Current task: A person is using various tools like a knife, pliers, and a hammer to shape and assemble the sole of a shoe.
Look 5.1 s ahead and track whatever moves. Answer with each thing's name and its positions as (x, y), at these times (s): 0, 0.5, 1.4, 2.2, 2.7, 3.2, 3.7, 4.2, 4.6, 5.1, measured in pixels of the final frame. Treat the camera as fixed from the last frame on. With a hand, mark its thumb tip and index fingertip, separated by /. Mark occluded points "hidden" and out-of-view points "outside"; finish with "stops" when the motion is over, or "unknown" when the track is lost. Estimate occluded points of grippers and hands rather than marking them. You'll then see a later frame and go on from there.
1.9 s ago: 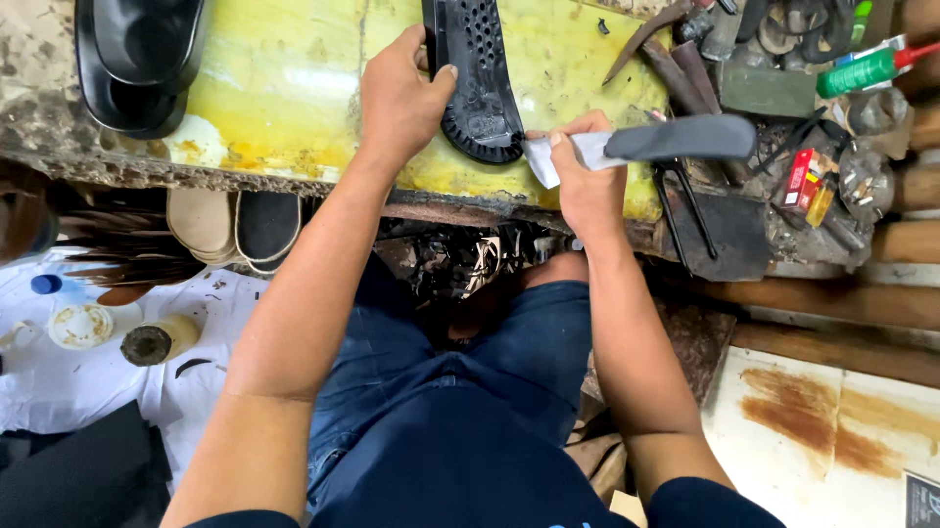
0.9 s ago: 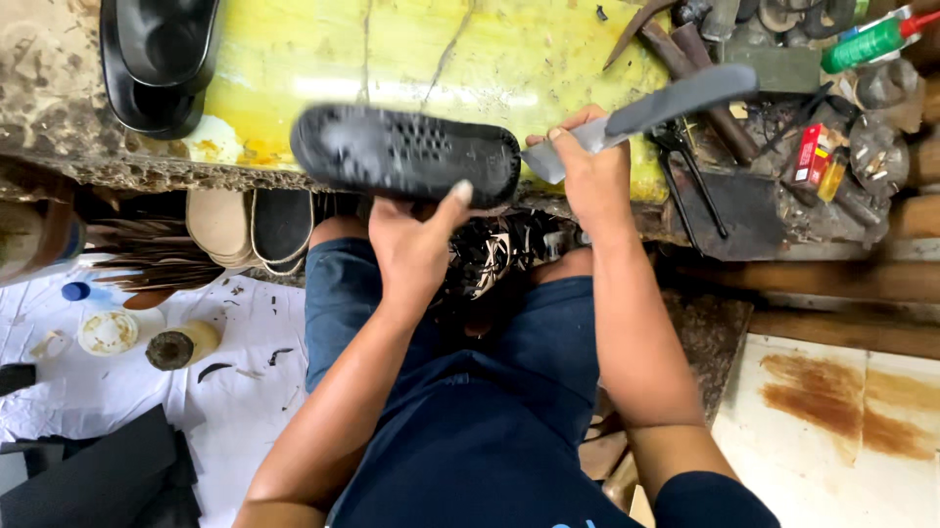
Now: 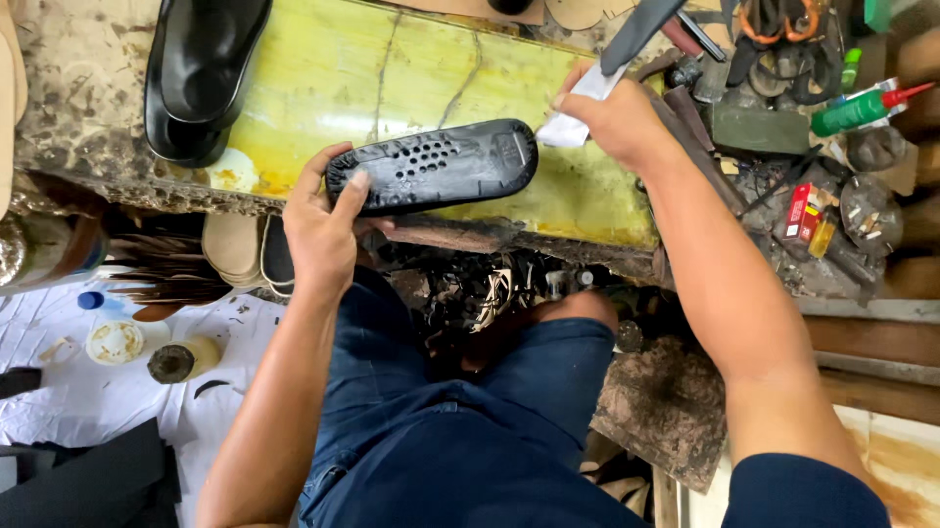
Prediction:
black perforated shoe sole: (432, 166) (440, 181) (449, 200) (489, 255) (500, 267) (500, 260) (484, 139) stops
knife with dark wrapped handle: (617, 53) (621, 80) (628, 167) (622, 220) (604, 272) (646, 271) (756, 293) (597, 238) (673, 217) (767, 174)
left hand: (364, 175)/(352, 150) (391, 191)/(364, 170) (398, 233)/(367, 216) (465, 324)/(440, 291) (501, 344)/(465, 308) (490, 344)/(454, 302) (472, 301)/(474, 261) (583, 327)/(597, 307) (574, 379)/(577, 302) (496, 247)/(428, 178)
right hand: (553, 104)/(561, 107) (559, 118)/(569, 123) (561, 171)/(567, 177) (551, 211)/(553, 212) (546, 253)/(546, 253) (568, 247)/(569, 242) (720, 225)/(721, 215) (618, 235)/(651, 195) (671, 258)/(700, 228) (767, 192)/(780, 182)

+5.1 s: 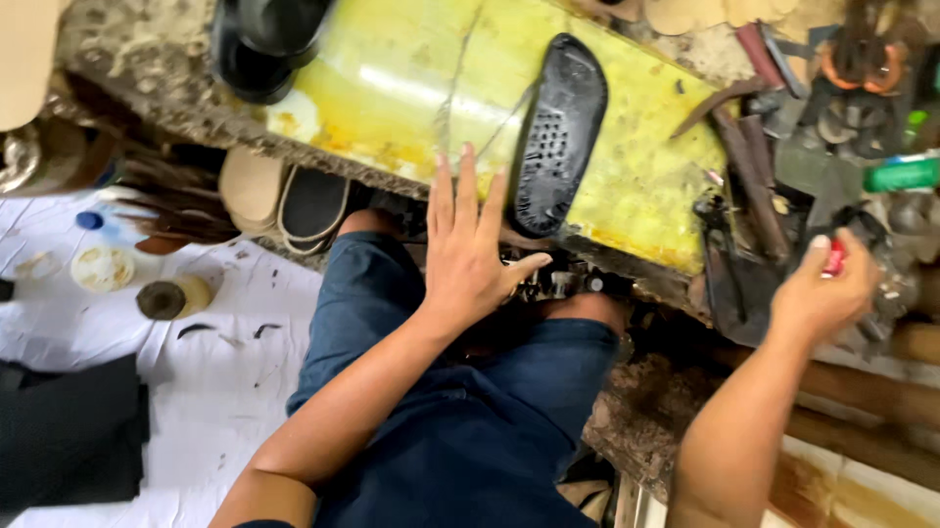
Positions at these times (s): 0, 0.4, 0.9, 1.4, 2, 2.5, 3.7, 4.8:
black perforated shoe sole: (558, 135) (557, 137) (562, 208) (516, 310) (426, 322) (368, 306) (335, 285) (397, 288)
knife with dark wrapped handle: (833, 227) (833, 254) (833, 254) (833, 254) hidden hidden hidden hidden
black pincer pliers: (720, 252) (724, 240) (609, 343) (629, 396) (487, 364) (397, 338) (350, 308) (431, 307)
left hand: (554, 251)/(504, 169) (561, 224)/(557, 131) (523, 308)/(598, 229) (480, 400)/(569, 329) (436, 329)/(450, 305) (363, 286)/(371, 278) (307, 245)/(331, 252) (386, 224)/(427, 249)
right hand: (813, 241)/(828, 235) (710, 256)/(730, 257) (574, 351)/(556, 356) (591, 391)/(586, 412) (461, 352)/(480, 383) (385, 326)/(387, 340) (349, 309)/(371, 315) (437, 313)/(464, 326)

